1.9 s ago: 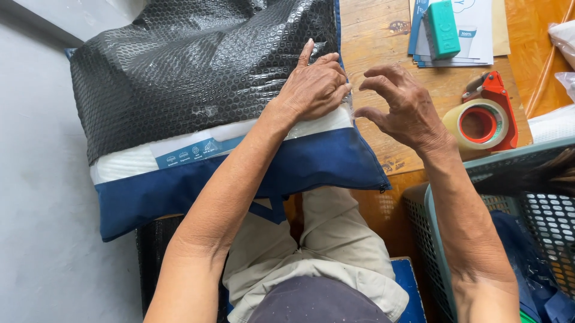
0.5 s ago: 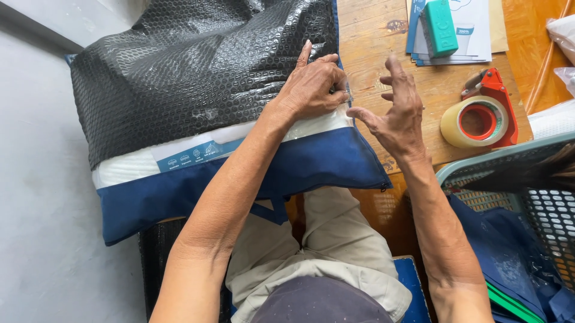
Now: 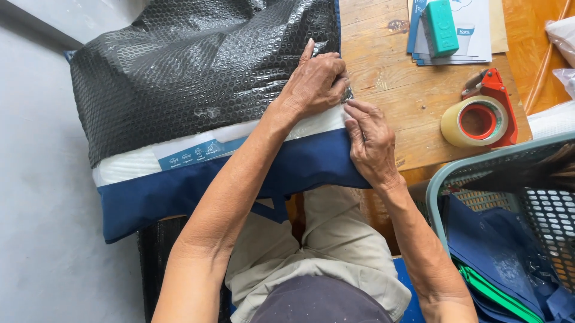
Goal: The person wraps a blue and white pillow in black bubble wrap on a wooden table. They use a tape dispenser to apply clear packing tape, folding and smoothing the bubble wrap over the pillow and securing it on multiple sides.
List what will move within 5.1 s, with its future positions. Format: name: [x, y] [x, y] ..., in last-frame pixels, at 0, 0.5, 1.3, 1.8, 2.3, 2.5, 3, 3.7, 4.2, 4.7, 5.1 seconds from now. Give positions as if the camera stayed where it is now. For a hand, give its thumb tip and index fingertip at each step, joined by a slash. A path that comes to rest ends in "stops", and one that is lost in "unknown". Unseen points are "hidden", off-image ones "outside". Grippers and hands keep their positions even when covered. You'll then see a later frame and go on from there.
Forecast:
blue and white pillow: [220, 131] [219, 131] [215, 132] [220, 130] [219, 131] [221, 132] [219, 131] [217, 136] [216, 132] [243, 122] [258, 103]
black bubble wrap sheet: [207, 67] [205, 67] [199, 67] [206, 67] [206, 65] [207, 67] [206, 66] [202, 75] [205, 69] [226, 63] [232, 53]
left hand: [345, 78]/[337, 86] [343, 50]/[342, 23] [339, 41]/[349, 49] [338, 90]/[324, 42] [332, 92]/[326, 43] [335, 82]/[326, 41] [335, 76]/[322, 41] [331, 88]/[328, 46] [132, 104]/[86, 94] [117, 168]/[133, 168] [124, 149]/[143, 139]
right hand: [348, 119]/[345, 105] [323, 132]/[326, 89] [323, 139]/[332, 107] [338, 99]/[332, 103] [355, 97]/[350, 115] [334, 93]/[339, 108] [347, 81]/[348, 97] [323, 145]/[338, 118] [325, 146]/[356, 121] [361, 126]/[386, 109] [367, 103]/[401, 67]

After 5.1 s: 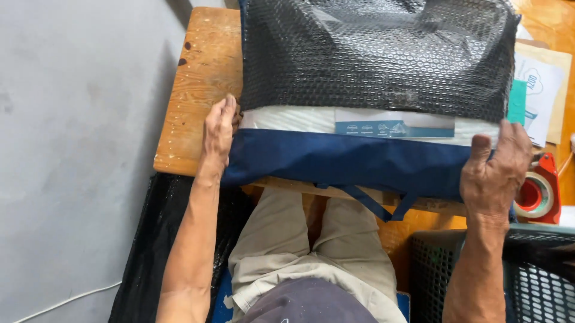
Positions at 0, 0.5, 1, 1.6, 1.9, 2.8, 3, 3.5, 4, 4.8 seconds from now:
blue and white pillow: [373, 103] [371, 104] [368, 106] [363, 107] [360, 108] [370, 108] [360, 106] [358, 104] [372, 101] [372, 101]
black bubble wrap sheet: [376, 52] [374, 48] [374, 53] [367, 57] [365, 60] [377, 61] [365, 60] [365, 60] [373, 71] [373, 71]
red tape dispenser with clear tape roll: [537, 190] [537, 190] [537, 190] [537, 190] [537, 190] [537, 190] [537, 190] [551, 183] [509, 188] [379, 202]
left hand: [230, 96]/[232, 95] [248, 82]/[244, 89] [253, 87]/[242, 100] [253, 92]/[247, 106] [256, 93]/[250, 108] [261, 54]/[245, 74] [251, 57]/[238, 81] [246, 62]/[236, 76] [342, 147]/[343, 141] [344, 181]/[343, 167]
right hand: [480, 140]/[505, 121] [380, 109]/[409, 74] [376, 110]/[406, 74] [477, 72]/[489, 83] [482, 71]/[481, 83] [522, 105]/[523, 103] outside [555, 192]/[552, 169] [520, 194]/[540, 160] [408, 204]/[392, 172]

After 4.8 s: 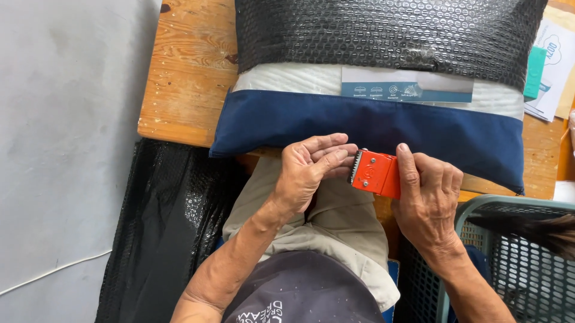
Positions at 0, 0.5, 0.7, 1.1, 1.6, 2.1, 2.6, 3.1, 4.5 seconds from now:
blue and white pillow: [379, 63] [379, 63] [379, 63] [379, 63] [379, 63] [379, 63] [379, 63] [379, 63] [360, 61]
black bubble wrap sheet: [385, 31] [385, 31] [385, 31] [385, 31] [385, 31] [385, 31] [385, 31] [385, 31] outside
red tape dispenser with clear tape roll: [386, 176] [375, 181] [375, 186] [380, 182] [370, 114] [496, 38] [539, 149] stops
strip of clear tape: hidden hidden [332, 169] [328, 159] [326, 144] [323, 128] [319, 110] [325, 120] [225, 48]
left hand: [348, 152]/[346, 137] [337, 157]/[325, 128] [331, 155]/[320, 125] [319, 148]/[305, 106] [427, 122]/[427, 81] [494, 102]/[501, 85] [282, 102]/[279, 70] [253, 127]/[276, 101] [236, 52]/[236, 45]
right hand: [414, 178]/[401, 144] [396, 185]/[375, 157] [379, 194]/[378, 162] [402, 185]/[378, 156] [413, 145]/[414, 135] [502, 73]/[535, 22] [533, 164]/[534, 161] [440, 116]/[429, 117] [231, 49]/[235, 44]

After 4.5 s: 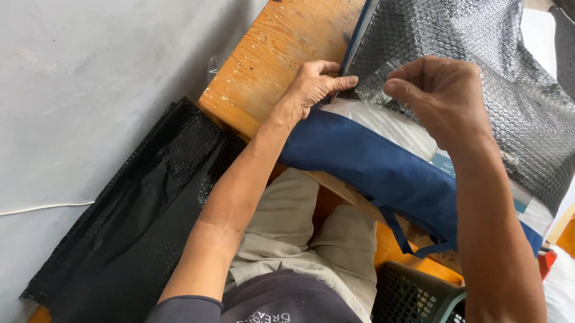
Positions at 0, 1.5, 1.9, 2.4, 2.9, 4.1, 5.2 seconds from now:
blue and white pillow: [440, 135] [414, 141] [415, 141] [416, 139] [405, 139] [433, 135] [445, 143]
black bubble wrap sheet: [490, 76] [459, 72] [462, 72] [461, 70] [453, 71] [456, 72] [461, 72]
strip of clear tape: [377, 83] [337, 83] [339, 86] [340, 87] [335, 90] [337, 98] [340, 92]
left hand: [356, 80]/[342, 68] [321, 95]/[314, 95] [343, 84]/[330, 75] [337, 88]/[333, 82] [335, 92]/[331, 86] [345, 101]/[332, 83] [334, 100]/[330, 87]
right hand: [384, 87]/[389, 84] [344, 76]/[351, 78] [344, 71]/[351, 80] [340, 81]/[348, 86] [329, 97]/[344, 97] [345, 108]/[348, 98] [351, 81]/[391, 34]

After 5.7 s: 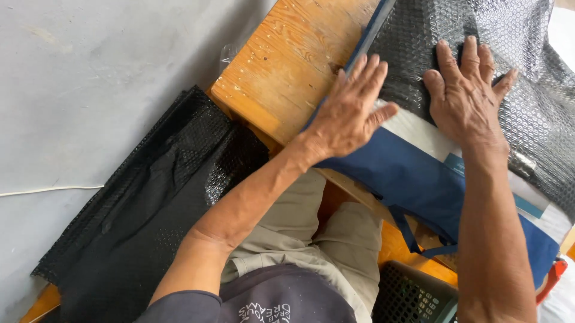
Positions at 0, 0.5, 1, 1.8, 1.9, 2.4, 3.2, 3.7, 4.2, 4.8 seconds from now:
blue and white pillow: [449, 139] [435, 141] [437, 142] [503, 155] [503, 155] [486, 156] [548, 151] [419, 209] [436, 210] [432, 196]
black bubble wrap sheet: [490, 72] [487, 81] [482, 90] [528, 108] [527, 108] [512, 110] [568, 112] [437, 165] [443, 177] [445, 171]
left hand: [390, 110]/[380, 63] [380, 144]/[356, 112] [378, 144]/[338, 85] [455, 112]/[438, 60] [452, 98]/[427, 50] [476, 6]/outside outside [282, 155]/[271, 149] [279, 164]/[273, 131] [318, 127]/[294, 129]
right hand: [429, 72]/[440, 45] [417, 78]/[431, 48] [415, 80]/[429, 50] [546, 138]/[564, 114] outside outside outside [506, 315]/[506, 314] [564, 270]/[548, 268] [530, 242]/[521, 244]

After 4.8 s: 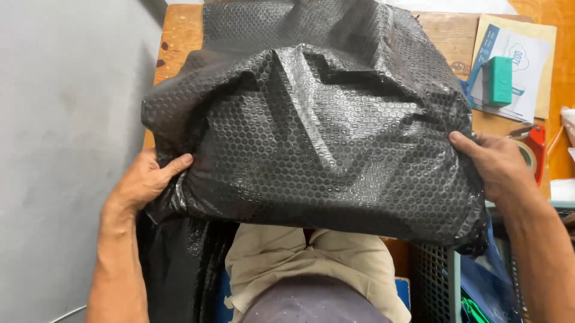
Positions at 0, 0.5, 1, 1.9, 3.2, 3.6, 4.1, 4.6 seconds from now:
blue and white pillow: [323, 153] [323, 138] [325, 91] [336, 100] stops
black bubble wrap sheet: [319, 126] [324, 121] [326, 88] [330, 95] [334, 97] stops
left hand: [191, 158]/[173, 171] [208, 93]/[206, 94] [206, 48]/[199, 62] [362, 130]/[369, 74] [355, 128]/[366, 77] stops
right hand: [453, 135]/[451, 141] [459, 99]/[457, 113] [472, 38]/[479, 40] [500, 48]/[491, 72] [479, 171]/[481, 166] [477, 174]/[471, 169] [471, 173]/[481, 178] [369, 108]/[376, 66]

